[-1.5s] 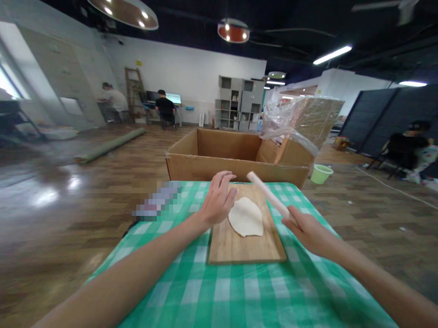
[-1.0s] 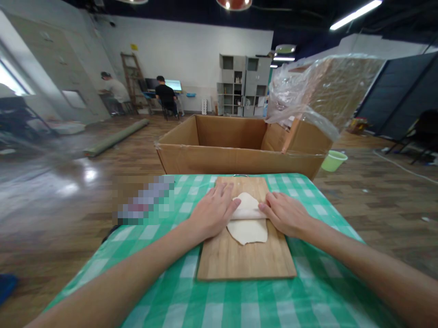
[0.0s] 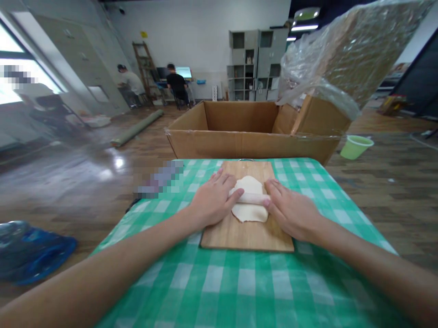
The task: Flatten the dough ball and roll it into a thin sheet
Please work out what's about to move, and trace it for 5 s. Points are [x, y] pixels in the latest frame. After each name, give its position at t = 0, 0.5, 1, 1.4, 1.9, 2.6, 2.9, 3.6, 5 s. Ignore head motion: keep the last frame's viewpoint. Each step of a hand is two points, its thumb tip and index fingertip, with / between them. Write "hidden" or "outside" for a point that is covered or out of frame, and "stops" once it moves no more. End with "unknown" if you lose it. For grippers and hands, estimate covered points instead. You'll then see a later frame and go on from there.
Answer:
light wooden rolling pin: [250, 199] [246, 214] [246, 184] [247, 179] [244, 192] [244, 198] [246, 183] [247, 183] [252, 182]
left hand: [242, 192]/[237, 184] [240, 218]/[233, 198] [239, 169]/[236, 169] [236, 164]/[235, 163] [237, 184]/[235, 180] [237, 200]/[231, 181] [244, 169]/[241, 163] [244, 172]/[240, 166] [246, 171]/[238, 161]
right hand: [263, 201]/[265, 185] [261, 243]/[263, 204] [251, 169]/[255, 166] [253, 166]/[251, 162] [247, 192]/[257, 178] [244, 215]/[254, 186] [249, 176]/[256, 165] [252, 175]/[255, 167] [253, 160]/[252, 157]

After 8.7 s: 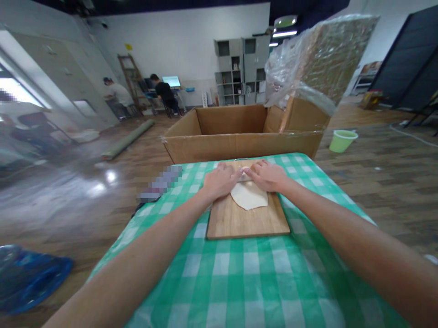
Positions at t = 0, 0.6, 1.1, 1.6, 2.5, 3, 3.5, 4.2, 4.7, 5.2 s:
light wooden rolling pin: [244, 177] [245, 194] [249, 184] [247, 173] [250, 199] [251, 193] [242, 175] [246, 193] [246, 207] [245, 191]
right hand: [245, 172]/[252, 172] [258, 225]/[259, 192] [253, 172]/[254, 166] [251, 161]/[248, 159] [262, 230]/[266, 192] [261, 209]/[264, 180] [250, 166]/[248, 160] [253, 206]/[258, 184] [262, 260]/[262, 205] [255, 193]/[253, 183]

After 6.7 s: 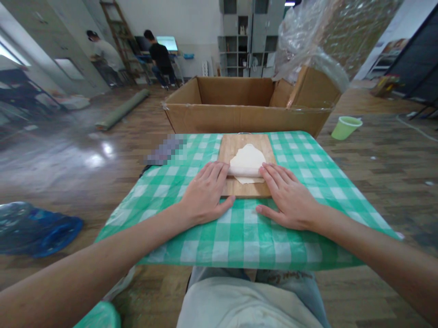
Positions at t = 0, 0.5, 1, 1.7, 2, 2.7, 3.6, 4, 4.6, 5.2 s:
light wooden rolling pin: [244, 171] [244, 174] [242, 170] [248, 176] [248, 167] [244, 182] [248, 162] [253, 162] [245, 164] [239, 172]
left hand: [234, 196]/[231, 169] [236, 199]/[232, 169] [241, 187]/[235, 164] [242, 168]/[238, 152] [243, 156]/[240, 148] [240, 188]/[240, 166] [243, 136]/[246, 136] [252, 127]/[247, 136] [242, 142]/[245, 141] [232, 162]/[229, 152]
right hand: [256, 210]/[260, 170] [258, 189]/[256, 165] [252, 166]/[251, 159] [253, 196]/[253, 167] [256, 162]/[249, 153] [252, 214]/[252, 173] [253, 153]/[251, 153] [258, 150]/[256, 153] [246, 160]/[253, 146] [237, 190]/[243, 159]

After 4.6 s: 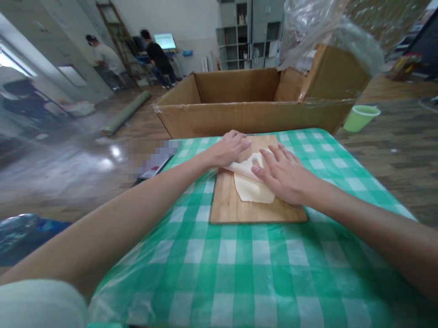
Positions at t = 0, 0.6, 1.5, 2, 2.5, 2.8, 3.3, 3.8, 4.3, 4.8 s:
light wooden rolling pin: [252, 174] [245, 187] [242, 195] [245, 167] [251, 170] [253, 175] [255, 187] [249, 196] [251, 192] [249, 162]
left hand: [246, 147]/[250, 144] [235, 175]/[232, 160] [238, 200]/[227, 169] [232, 157]/[235, 148] [236, 165]/[241, 155] [242, 167]/[239, 154] [251, 186]/[239, 161] [248, 208]/[239, 177] [246, 199]/[239, 168] [246, 140]/[244, 136]
right hand: [253, 172]/[260, 151] [243, 216]/[249, 171] [252, 227]/[249, 180] [250, 145]/[246, 140] [254, 152]/[249, 151] [259, 164]/[256, 153] [261, 213]/[266, 171] [256, 262]/[265, 195] [258, 233]/[263, 184] [257, 142]/[258, 137]

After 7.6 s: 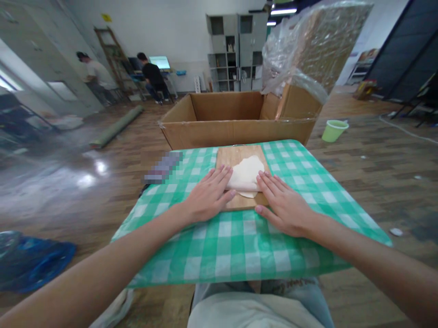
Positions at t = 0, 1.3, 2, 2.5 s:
light wooden rolling pin: [242, 186] [236, 184] [230, 191] [233, 187]
left hand: [234, 191]/[232, 171] [232, 175]/[233, 165] [221, 203]/[224, 180] [226, 195]/[226, 170]
right hand: [255, 209]/[257, 179] [233, 217]/[240, 177] [225, 249]/[234, 196] [230, 226]/[237, 185]

